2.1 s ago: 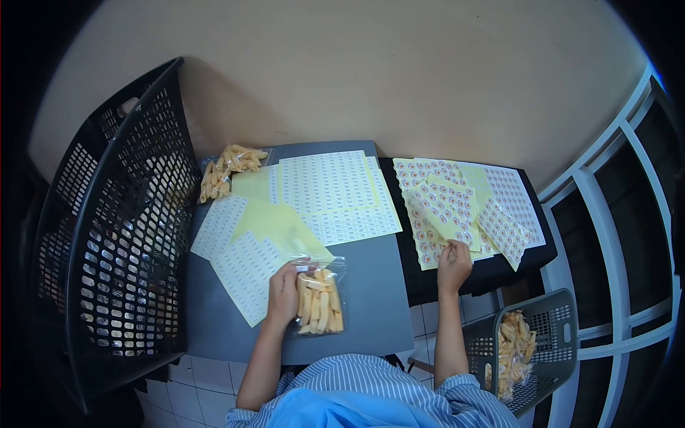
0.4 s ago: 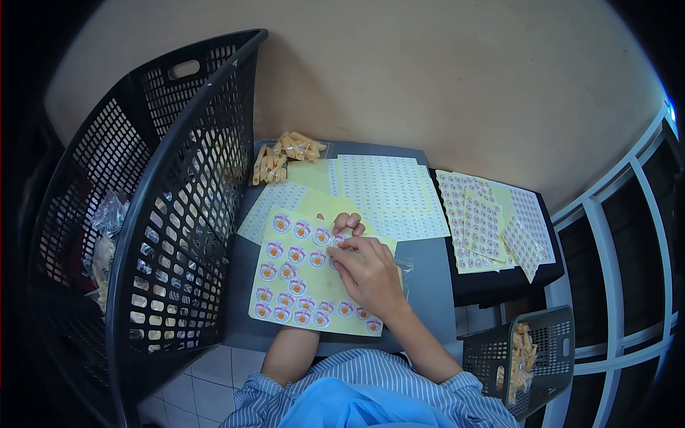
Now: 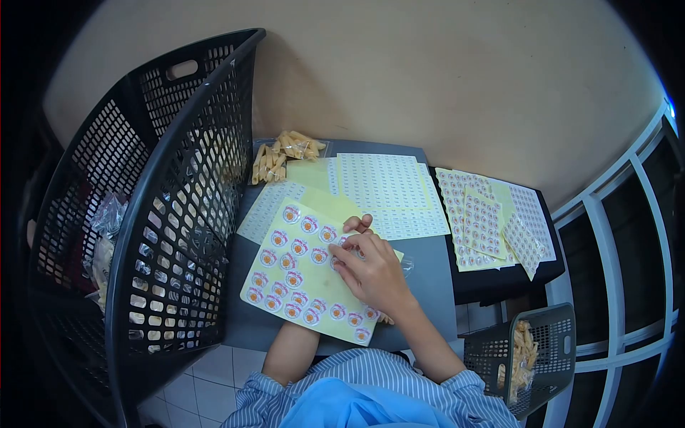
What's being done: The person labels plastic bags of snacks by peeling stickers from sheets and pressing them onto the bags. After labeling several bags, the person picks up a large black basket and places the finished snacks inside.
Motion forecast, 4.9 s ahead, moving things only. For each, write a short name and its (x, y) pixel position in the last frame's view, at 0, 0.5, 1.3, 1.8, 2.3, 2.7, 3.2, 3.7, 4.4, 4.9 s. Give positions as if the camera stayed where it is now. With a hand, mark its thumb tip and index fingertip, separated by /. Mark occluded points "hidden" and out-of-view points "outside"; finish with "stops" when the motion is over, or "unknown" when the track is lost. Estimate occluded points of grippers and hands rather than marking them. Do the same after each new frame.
clear bag of snack sticks: (387, 317) (387, 317) (387, 317) (387, 317) (393, 290) (399, 281) (391, 293) (392, 295) (392, 247) (390, 255)
yellow sheet of round stickers: (319, 273) (322, 273) (330, 278) (331, 271) (479, 215) (474, 227) stops
round pink and orange sticker: hidden hidden (355, 266) (414, 233) (460, 230) (485, 228) (398, 281) (396, 273) (392, 262) (385, 266)
left hand: (319, 217)/(337, 236) (323, 219)/(347, 234) (306, 217)/(339, 226) (303, 214)/(340, 214) (396, 298)/(362, 260) (394, 282)/(390, 258) (385, 278)/(390, 261) (388, 284)/(391, 263) (388, 275)/(373, 234) (379, 262)/(376, 240)
right hand: (342, 266)/(337, 253) (350, 268)/(349, 264) (362, 279)/(361, 277) (386, 274)/(420, 240) (494, 241)/(518, 247) (486, 239)/(493, 233) (404, 279)/(405, 274) (399, 281)/(401, 279) (393, 267)/(416, 256) (394, 273)/(421, 245)

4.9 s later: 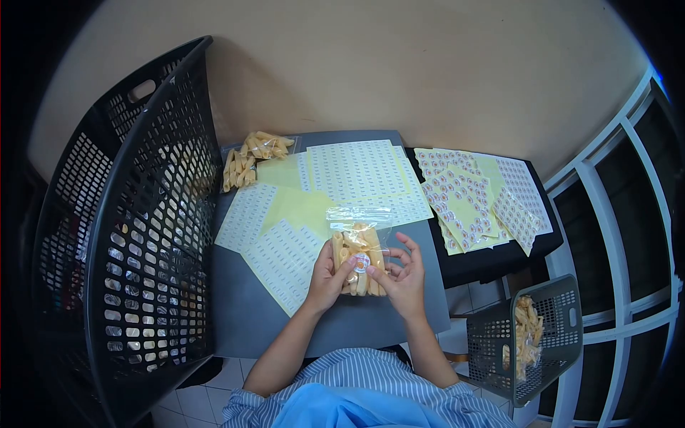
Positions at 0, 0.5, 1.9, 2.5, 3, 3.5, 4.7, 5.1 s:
clear bag of snack sticks: (359, 253) (379, 276) (531, 316) (524, 326) stops
clear bag of snack sticks: (269, 144) (269, 144) (281, 140) (326, 265) (321, 286) (317, 280) (321, 272) (324, 286)
round pink and orange sticker: (361, 262) (384, 282) hidden hidden hidden hidden hidden hidden
left hand: (353, 259)/(349, 236) (377, 277)/(370, 255) (289, 159)/(291, 152) (281, 286)/(285, 246) (318, 270)/(316, 262) (322, 262)/(301, 236) (298, 254)/(271, 214) (305, 265)/(277, 223)
right hand: (370, 269)/(397, 236) (385, 287)/(412, 253) (548, 316)/(555, 318) (343, 295)/(342, 263) (337, 262)/(334, 254) (331, 259)/(331, 251) (350, 246)/(348, 242) (352, 261)/(349, 255)

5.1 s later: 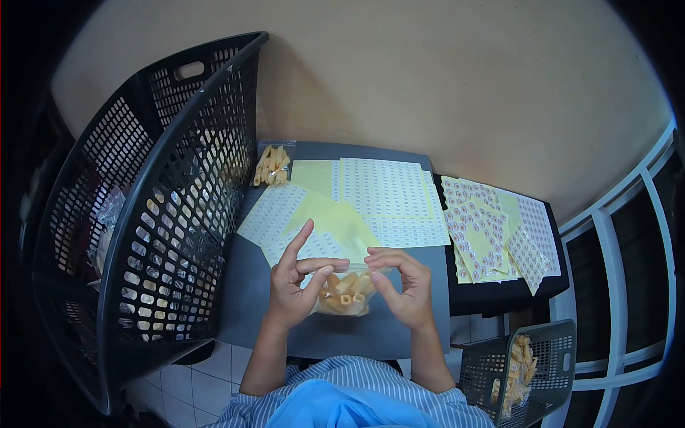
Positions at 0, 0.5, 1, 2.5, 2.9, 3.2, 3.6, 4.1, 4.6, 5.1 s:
clear bag of snack sticks: (345, 290) (349, 305) (379, 308) (372, 306) (372, 306) (369, 306) (373, 292) (382, 297) stops
small white label: hidden hidden hidden hidden (352, 217) (410, 243) (447, 247) (458, 253) (460, 255) (434, 248)
left hand: (330, 267)/(310, 224) (348, 293)/(326, 246) (323, 252)/(298, 216) (317, 247)/(303, 216) (315, 249)/(304, 221) (324, 249)/(311, 219) (359, 272)/(356, 255) (370, 286)/(368, 261) (374, 277)/(371, 256) (384, 279)/(378, 268)
right hand: (374, 271)/(373, 266) (369, 292)/(372, 288) (397, 275)/(403, 267) (325, 230)/(322, 223) (353, 233)/(355, 218) (383, 278)/(412, 249) (404, 276)/(447, 251) (415, 280)/(455, 256) (417, 276)/(458, 257) (406, 279)/(414, 272)

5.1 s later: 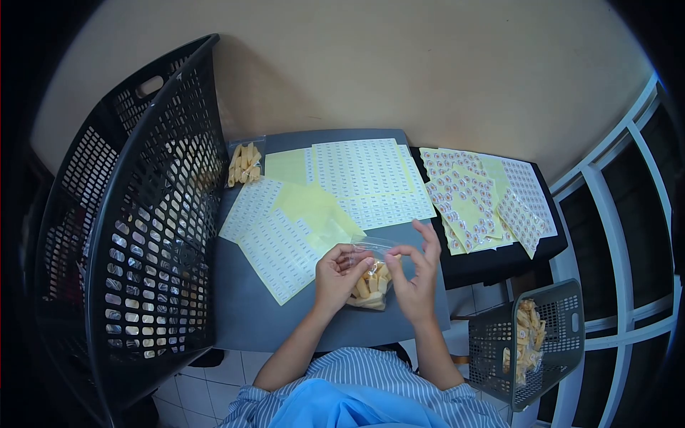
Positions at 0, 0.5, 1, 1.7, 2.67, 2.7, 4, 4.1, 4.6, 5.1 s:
yellow sheet of round stickers: (461, 208) (461, 208) (461, 208) (461, 208) (462, 208) (462, 208) (367, 207) (365, 206) (340, 210) (324, 211)
clear bag of snack sticks: (369, 278) (367, 283) (367, 283) (382, 285) (394, 283) (393, 283) (379, 319) stops
small white label: (415, 223) (364, 259) (359, 256) hidden hidden hidden hidden hidden hidden hidden
left hand: (368, 261)/(361, 251) (369, 266)/(364, 254) (371, 267)/(365, 256) (366, 261)/(360, 265) (383, 273)/(377, 253) (385, 277)/(381, 259) (342, 249)/(355, 234) (342, 249)/(354, 234) (344, 245)/(355, 235) (347, 251)/(348, 238)
right hand: (390, 259)/(397, 250) (373, 263)/(376, 262) (369, 260)/(380, 261) (419, 251)/(430, 236) (457, 238)/(462, 230) (457, 238)/(461, 230) (375, 266)/(379, 248) (375, 266)/(381, 247) (370, 266)/(377, 250) (365, 267)/(370, 257)

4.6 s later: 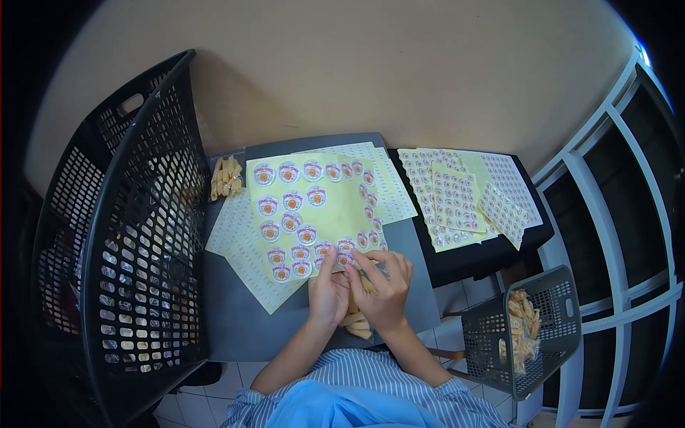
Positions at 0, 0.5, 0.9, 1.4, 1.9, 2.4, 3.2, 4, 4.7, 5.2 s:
yellow sheet of round stickers: (319, 216) (304, 218) (312, 220) (327, 218) (321, 212) (402, 187) (450, 204) stops
clear bag of snack sticks: (360, 317) (360, 317) (360, 317) (360, 317) (360, 317) (360, 317) (389, 253) (366, 263) stops
round pink and orange sticker: (346, 260) (342, 261) (342, 262) (331, 269) (354, 284) (409, 248) (463, 208) (361, 267) stops
left hand: (325, 250)/(335, 240) (329, 255)/(329, 242) (329, 254)/(330, 243) (324, 244)/(332, 235) (319, 236)/(324, 227) (375, 266)/(358, 237) (381, 282)/(350, 235) (381, 288)/(340, 234) (378, 287)/(340, 234) (363, 277)/(343, 234)
right hand: (352, 269)/(357, 252) (347, 269)/(351, 260) (348, 270)/(350, 264) (341, 279)/(344, 272) (364, 286)/(373, 278) (442, 226)/(482, 219) (466, 215)/(467, 215) (370, 266)/(373, 260) (366, 269)/(371, 264) (365, 272)/(374, 262)

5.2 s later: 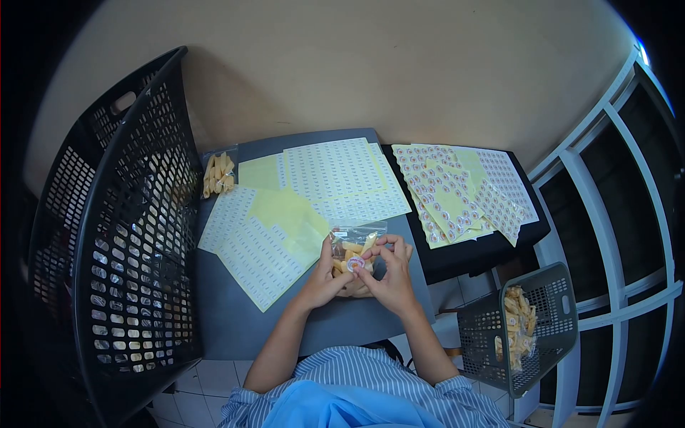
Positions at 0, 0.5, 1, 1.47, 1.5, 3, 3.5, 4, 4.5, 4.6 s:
clear bag of snack sticks: (355, 260) (355, 261) (360, 262) (380, 263) (383, 263) (514, 319) stops
clear bag of snack sticks: (219, 173) (219, 173) (219, 173) (219, 173) (219, 173) (219, 173) (218, 175) (270, 243) (306, 273) (309, 274)
small white label: (340, 234) (339, 235) (341, 236) (356, 240) (361, 239) hidden hidden hidden hidden hidden
round pink and orange sticker: (355, 264) (357, 264) (356, 266) (367, 272) (371, 272) hidden hidden hidden hidden hidden
left hand: (356, 274)/(336, 231) (353, 271)/(336, 229) (353, 260)/(340, 230) (364, 269)/(349, 234) (368, 274)/(353, 235) (228, 332)/(212, 318) (229, 332)/(221, 324) (243, 247)/(232, 232) (294, 252)/(295, 247) (298, 256)/(299, 251)
right hand: (358, 270)/(367, 259) (358, 266)/(371, 253) (360, 263)/(377, 245) (376, 270)/(392, 253) (379, 270)/(396, 253) (293, 173)/(297, 163) (227, 186)/(238, 172) (301, 268)/(301, 253) (314, 256)/(316, 238) (313, 251)/(313, 240)

